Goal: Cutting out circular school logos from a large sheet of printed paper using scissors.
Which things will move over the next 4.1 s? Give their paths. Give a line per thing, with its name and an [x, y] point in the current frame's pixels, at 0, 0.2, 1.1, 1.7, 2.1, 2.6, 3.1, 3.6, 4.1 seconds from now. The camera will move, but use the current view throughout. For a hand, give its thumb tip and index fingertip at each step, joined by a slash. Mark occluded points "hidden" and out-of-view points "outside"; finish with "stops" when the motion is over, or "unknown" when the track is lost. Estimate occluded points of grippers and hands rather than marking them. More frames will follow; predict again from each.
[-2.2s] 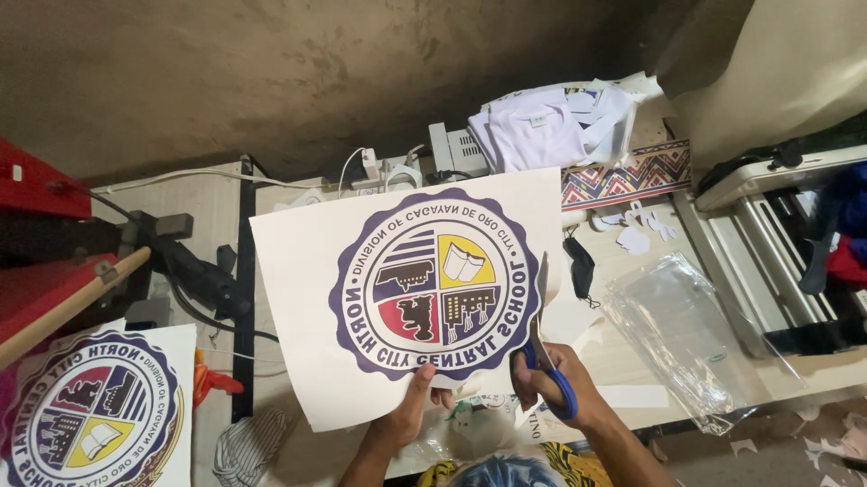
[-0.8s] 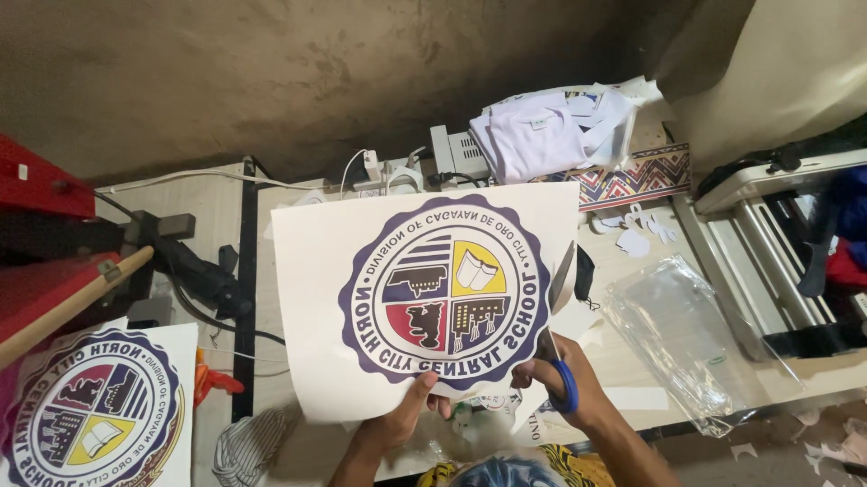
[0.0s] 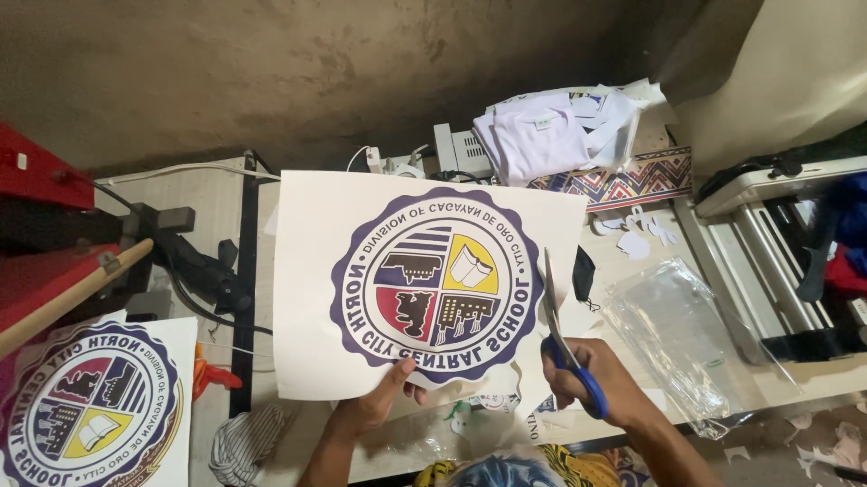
white paper sheet with round school logo: [429, 285] [427, 285] [444, 293] [450, 292] [460, 302] [447, 294] [446, 292] [445, 294] [437, 295]
blue-handled scissors: [559, 341] [565, 346] [560, 346] [563, 350] [561, 364] [561, 347] [566, 348] [568, 344] [577, 350]
left hand: [412, 360]/[422, 363] [407, 358]/[415, 360] [414, 364]/[421, 362] [425, 367]/[434, 365] [443, 373]/[460, 363] [419, 368]/[425, 352] [407, 357]/[420, 359] [409, 372]/[419, 362] [397, 357]/[407, 348]
right hand: [552, 377]/[554, 378] [558, 379]/[564, 382] [553, 379]/[553, 380] [535, 368]/[540, 379] [525, 367]/[528, 371] [540, 371]/[544, 378] [547, 378]/[553, 384] [552, 373]/[555, 379] [576, 388]/[584, 388]

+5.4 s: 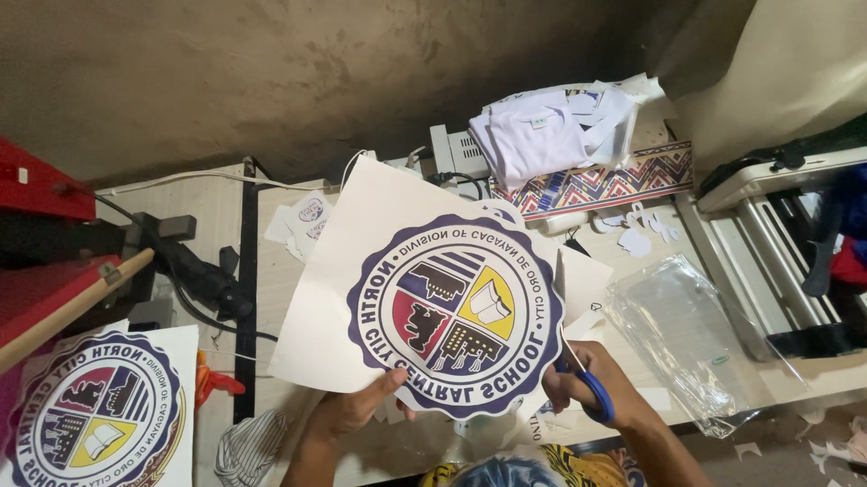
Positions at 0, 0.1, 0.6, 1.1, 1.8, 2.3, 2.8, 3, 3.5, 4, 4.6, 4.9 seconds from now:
white paper sheet with round school logo: [444, 303] [448, 305] [460, 309] [443, 302] [422, 297] [430, 297] [425, 293] [429, 296] [425, 303] [426, 305] [435, 307] [443, 309]
blue-handled scissors: [568, 352] [570, 357] [572, 382] [574, 348] [597, 356] [551, 358] [555, 360] [558, 361] [563, 361] [561, 363] [562, 379] [563, 388]
left hand: [405, 371]/[416, 352] [410, 373]/[419, 355] [427, 380]/[437, 366] [400, 368]/[411, 351] [365, 357]/[378, 336] [387, 371]/[397, 333] [380, 341]/[387, 330] [382, 343]/[392, 334] [376, 345]/[389, 337] [376, 348]/[389, 342] [396, 358]/[406, 350] [408, 364]/[418, 359]
right hand: [546, 372]/[551, 383] [547, 376]/[543, 379] [538, 373]/[531, 354] [558, 375]/[568, 385] [599, 391]/[618, 397] [538, 384]/[548, 389] [539, 388]/[549, 393] [541, 391]/[550, 394] [561, 400]/[565, 396] [559, 397]/[565, 400] [535, 388]/[542, 406] [525, 380]/[528, 396]

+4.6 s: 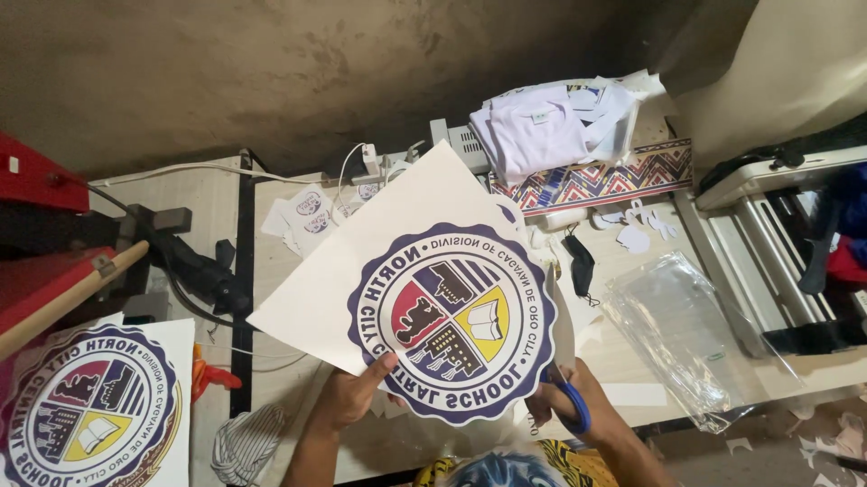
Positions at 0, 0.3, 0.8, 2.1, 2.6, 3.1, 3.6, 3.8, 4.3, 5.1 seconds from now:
white paper sheet with round school logo: [433, 303] [441, 305] [433, 307] [426, 312] [419, 314] [419, 303] [446, 267] [441, 266] [447, 286] [445, 289]
blue-handled scissors: [559, 377] [560, 386] [562, 371] [571, 354] [582, 359] [583, 361] [571, 348] [576, 345] [567, 353] [565, 367]
left hand: [393, 354]/[403, 346] [406, 361]/[415, 356] [394, 357]/[404, 350] [378, 354]/[388, 352] [363, 350]/[374, 341] [353, 342]/[367, 328] [407, 338]/[403, 300] [406, 358]/[410, 317] [411, 354]/[417, 347] [427, 365]/[440, 360]
right hand: [533, 385]/[539, 403] [522, 377]/[526, 394] [536, 379]/[544, 390] [561, 384]/[570, 389] [583, 394]/[591, 395] [585, 396]/[593, 401] [562, 381]/[569, 382] [566, 378]/[570, 375] [555, 386]/[559, 383] [538, 378]/[530, 376]

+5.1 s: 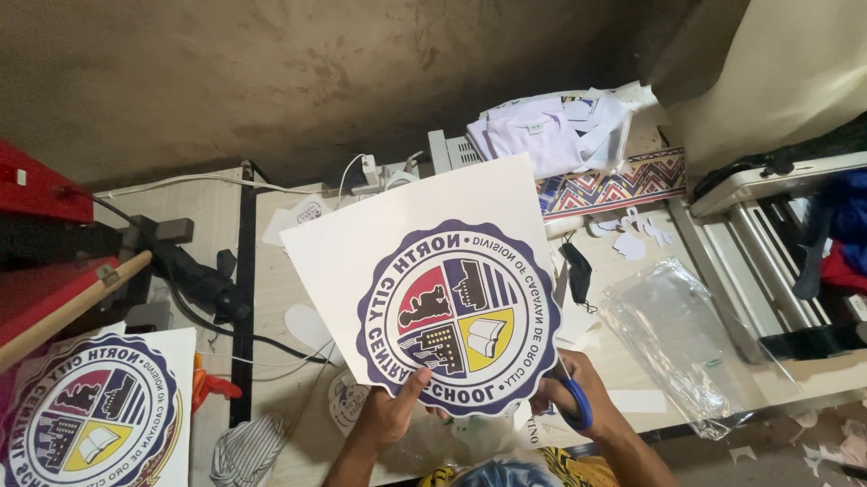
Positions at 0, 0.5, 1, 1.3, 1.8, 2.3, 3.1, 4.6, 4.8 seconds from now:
white paper sheet with round school logo: [443, 295] [440, 289] [432, 288] [426, 288] [425, 293] [439, 303] [447, 305] [443, 324] [440, 325]
blue-handled scissors: [562, 371] [559, 367] [566, 358] [573, 358] [587, 364] [565, 360] [562, 378] stops
left hand: [426, 369]/[439, 365] [416, 364]/[422, 352] [398, 362]/[407, 347] [387, 357]/[394, 340] [378, 365]/[385, 344] [394, 366]/[403, 349] [413, 376]/[419, 359] [387, 368]/[397, 364] [383, 370]/[393, 367]
right hand: [536, 382]/[528, 380] [530, 372]/[538, 387] [550, 384]/[561, 395] [565, 393]/[576, 398] [583, 398]/[599, 407] [553, 395]/[558, 392] [526, 384]/[527, 384] [550, 404]/[560, 408] [558, 406]/[572, 410]

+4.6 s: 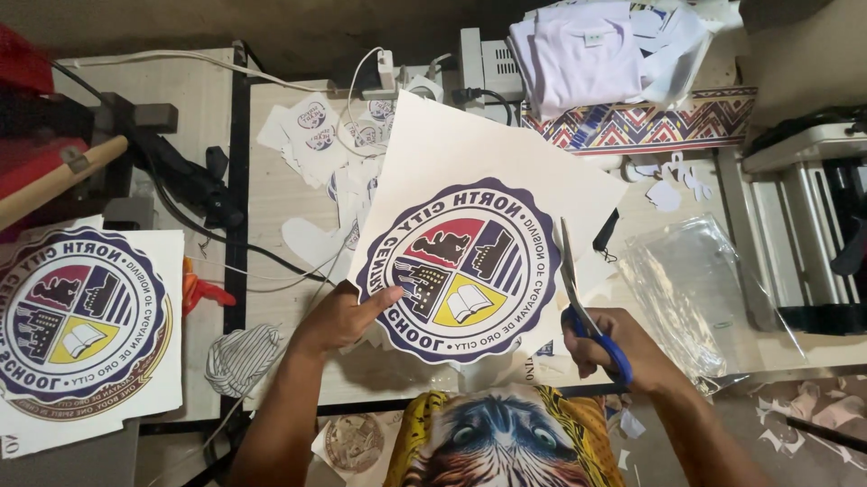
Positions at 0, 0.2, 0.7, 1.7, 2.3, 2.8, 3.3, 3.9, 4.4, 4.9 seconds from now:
white paper sheet with round school logo: [463, 249] [459, 250] [458, 255] [468, 269] [468, 268] [456, 264] [448, 275] [458, 281] stops
blue-handled scissors: [577, 310] [581, 314] [582, 316] [572, 325] [568, 323] [592, 318] [611, 329] [591, 318] [578, 324] [576, 334]
left hand: [398, 289]/[407, 286] [392, 291]/[402, 288] [393, 295]/[399, 297] [403, 307]/[412, 300] [397, 307]/[409, 299] [382, 293]/[393, 284] [372, 299]/[384, 269] [383, 303]/[397, 272] [388, 305]/[401, 280] [387, 304]/[401, 280]
right hand: [568, 346]/[574, 350] [574, 348]/[585, 352] [575, 348]/[586, 351] [563, 353]/[563, 356] [549, 340]/[551, 352] [588, 352]/[598, 356] [617, 365]/[624, 362] [596, 366]/[598, 354] [569, 353]/[576, 359] [554, 347]/[547, 349]

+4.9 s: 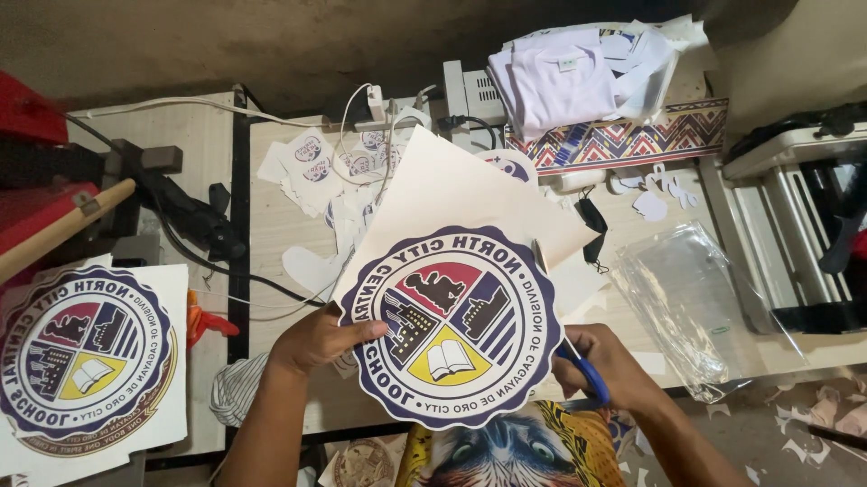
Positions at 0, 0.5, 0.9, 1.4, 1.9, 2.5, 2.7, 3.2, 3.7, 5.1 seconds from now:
white paper sheet with round school logo: [452, 298] [448, 300] [456, 241] [468, 240] [478, 255] [474, 251] [470, 252] [476, 263] [483, 261] [462, 262]
blue-handled scissors: [568, 348] [588, 336] [558, 329] [565, 329] [566, 330] [574, 331] [580, 332] [576, 337] [573, 331] [586, 331]
left hand: [381, 327]/[395, 303] [370, 325]/[385, 296] [380, 330]/[426, 282] [422, 308]/[429, 290] [426, 318]/[437, 315] [414, 311]/[424, 308] [410, 309]/[420, 303] [415, 317]/[423, 303] [423, 320]/[432, 311] [402, 313]/[414, 300]
right hand: [546, 362]/[541, 364] [585, 370]/[600, 372] [541, 350]/[548, 357] [545, 350]/[547, 354] [543, 352]/[541, 345] [561, 361]/[563, 361] [570, 367]/[578, 368] [560, 366]/[560, 361] [548, 356]/[552, 354] [570, 356]/[579, 363]

